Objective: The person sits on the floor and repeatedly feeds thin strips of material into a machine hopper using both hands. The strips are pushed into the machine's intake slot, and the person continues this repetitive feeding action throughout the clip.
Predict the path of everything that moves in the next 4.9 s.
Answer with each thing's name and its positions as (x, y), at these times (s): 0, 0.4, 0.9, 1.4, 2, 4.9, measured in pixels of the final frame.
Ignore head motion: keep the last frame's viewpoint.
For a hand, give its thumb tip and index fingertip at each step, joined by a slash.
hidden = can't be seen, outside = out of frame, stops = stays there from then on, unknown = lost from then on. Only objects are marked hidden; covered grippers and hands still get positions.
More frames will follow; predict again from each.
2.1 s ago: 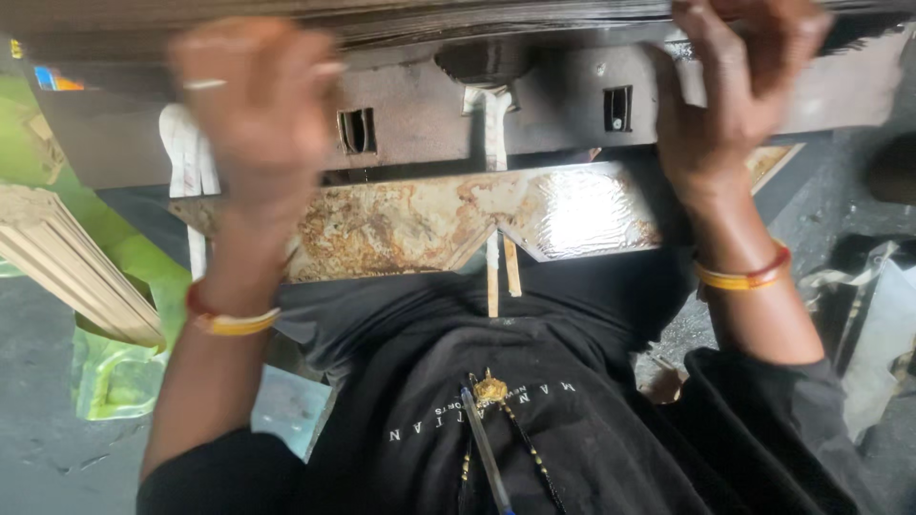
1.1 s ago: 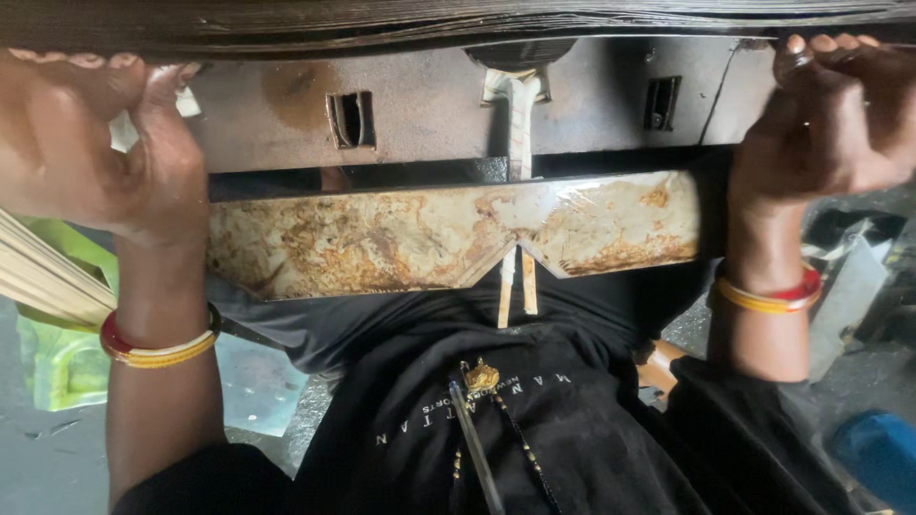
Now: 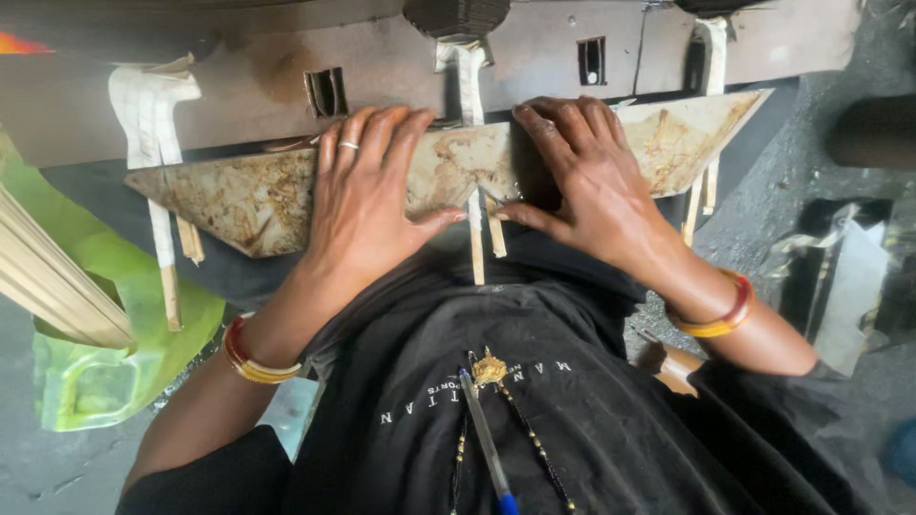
rusty notched thin metal sheet: (465, 160) (461, 162) (459, 164) (518, 188) (499, 116) hidden
left hand: (459, 216)/(422, 113) (455, 212)/(424, 126) (453, 215)/(418, 131) (383, 203)/(368, 192) (271, 199)/(231, 193) outside/(404, 8)
right hand: (506, 211)/(528, 108) (502, 210)/(522, 112) (498, 215)/(521, 114) (607, 183)/(631, 178) (694, 52)/outside outside

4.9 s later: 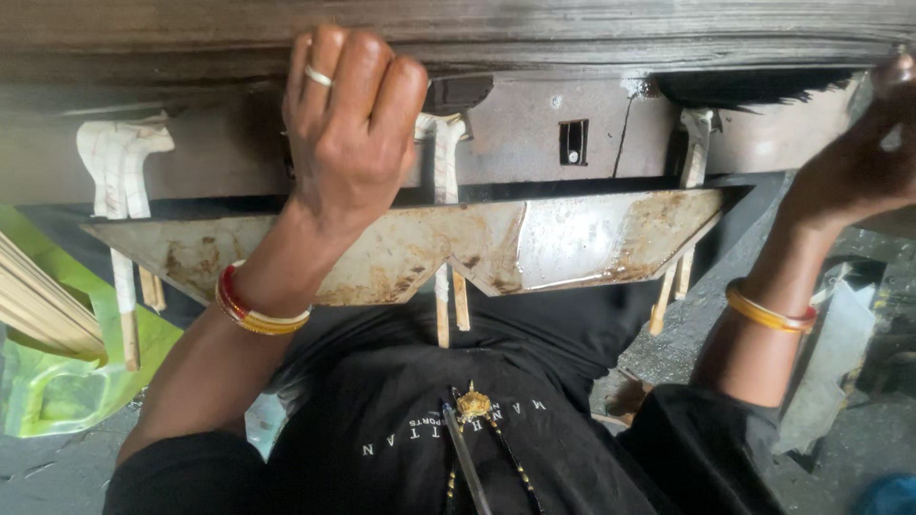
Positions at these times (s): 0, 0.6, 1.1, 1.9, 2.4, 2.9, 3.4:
rusty notched thin metal sheet: (447, 235) (447, 235) (447, 235) (440, 228) (445, 219) (455, 252) (375, 204)
left hand: (390, 58)/(397, 87) (185, 117)/(158, 102) (120, 143)/(132, 113) (432, 294)/(401, 177) (430, 280)/(399, 174) (411, 247)/(410, 255) (93, 234)/(12, 257)
right hand: (911, 77)/(912, 58) (831, 76)/(814, 74) (795, 87)/(775, 109) (498, 267)/(516, 179) (479, 259)/(519, 170) (555, 237)/(584, 234) (543, 200)/(574, 204)

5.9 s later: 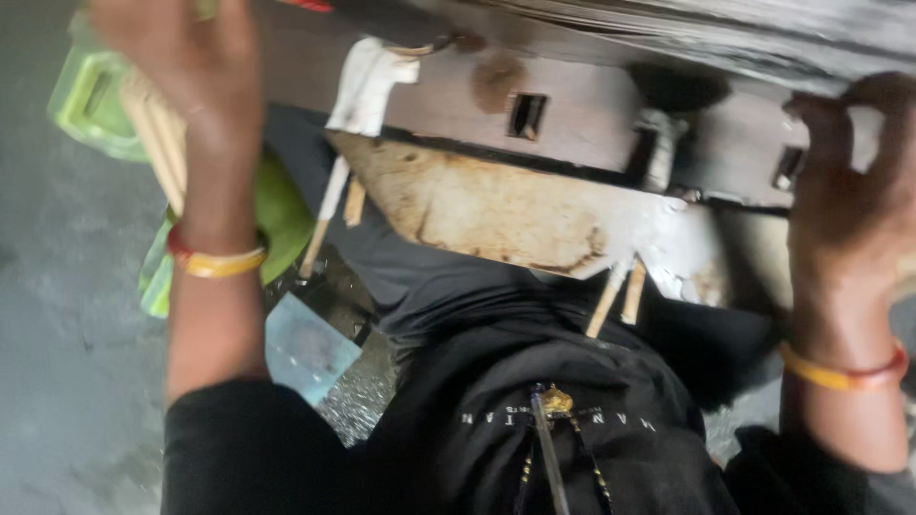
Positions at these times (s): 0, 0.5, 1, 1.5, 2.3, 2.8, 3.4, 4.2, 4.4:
rusty notched thin metal sheet: (630, 226) (630, 226) (630, 226) (630, 226) (630, 226) (630, 226) (635, 214) (693, 248) (775, 175)
left hand: outside (314, 30)/outside (676, 38)/(671, 58) (523, 52)/outside (556, 85)/(647, 40) (624, 234)/(669, 99) (577, 269)/(600, 166) (510, 210)/(488, 206) (472, 159)/(437, 166)
right hand: (783, 128)/(823, 113) (852, 112)/outside (870, 113)/(893, 116) (865, 136)/outside (869, 200)/outside (693, 243)/(811, 135) (649, 287)/(699, 183) (887, 291)/outside outside

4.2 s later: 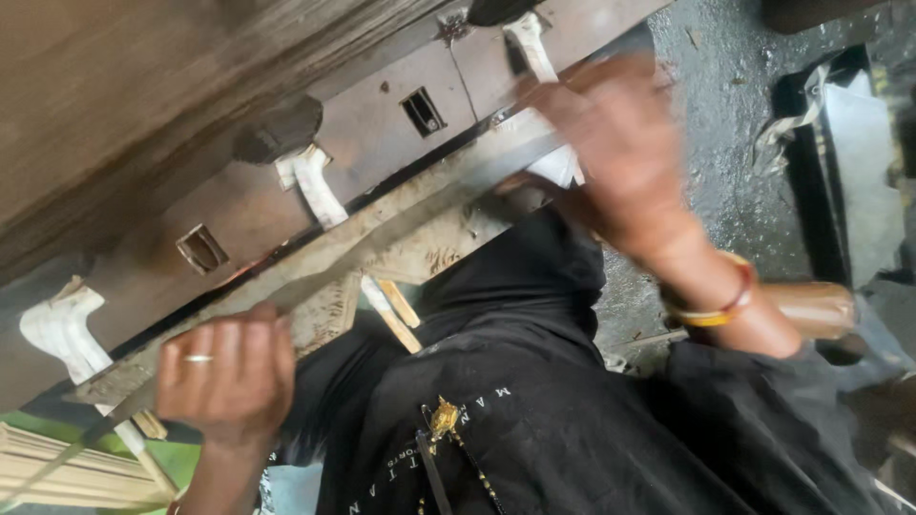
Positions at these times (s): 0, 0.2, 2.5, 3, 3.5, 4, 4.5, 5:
rusty notched thin metal sheet: (379, 237) (355, 153) hidden hidden hidden hidden hidden hidden
left hand: (264, 311)/(251, 320) (182, 312)/(161, 340) (271, 130)/(247, 153) (289, 132)/(261, 147) (197, 128)/(191, 138) (205, 137)/(204, 150) (187, 149)/(150, 157) (180, 147)/(165, 144)
right hand: (519, 155)/(509, 108) outside unknown

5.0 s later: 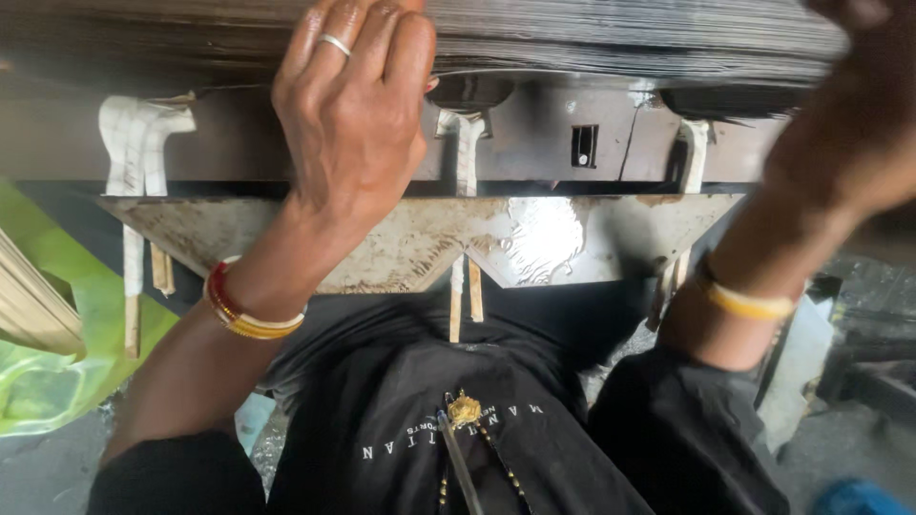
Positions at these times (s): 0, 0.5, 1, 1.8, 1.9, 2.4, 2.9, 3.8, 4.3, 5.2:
rusty notched thin metal sheet: (462, 227) (462, 227) (462, 227) (462, 227) (462, 227) (462, 227) (462, 227) (460, 217) (461, 218) (420, 164)
knife with dark wrapped handle: hidden (634, 139) (611, 151) outside outside outside outside hidden hidden hidden
left hand: (399, 59)/(404, 53) (398, 46)/(406, 54) (411, 39)/(407, 58) (252, 75)/(249, 61) (217, 88)/(207, 74) (175, 113)/(180, 114) (177, 98)/(163, 100) (443, 266)/(408, 166) (440, 274)/(409, 176) (168, 144)/(62, 115)
right hand: (802, 23)/outside (600, 132)/(617, 122) (601, 125)/(593, 141) unknown

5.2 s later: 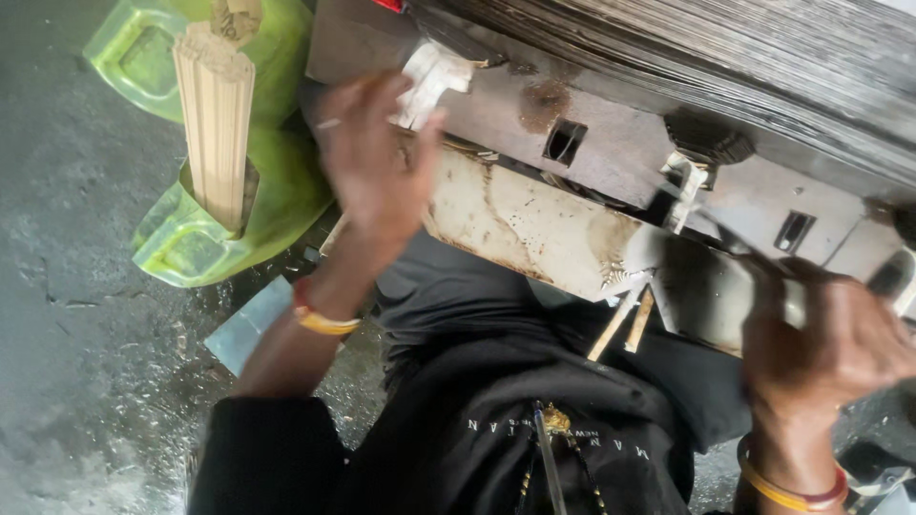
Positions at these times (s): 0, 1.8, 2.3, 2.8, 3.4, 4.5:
rusty notched thin metal sheet: (673, 200) (654, 119) (643, 76) hidden hidden hidden
right hand: (767, 269)/(792, 272) (754, 207)/(772, 208) (765, 164)/(784, 165) (805, 181)/(845, 175) (847, 195)/outside (860, 221)/outside

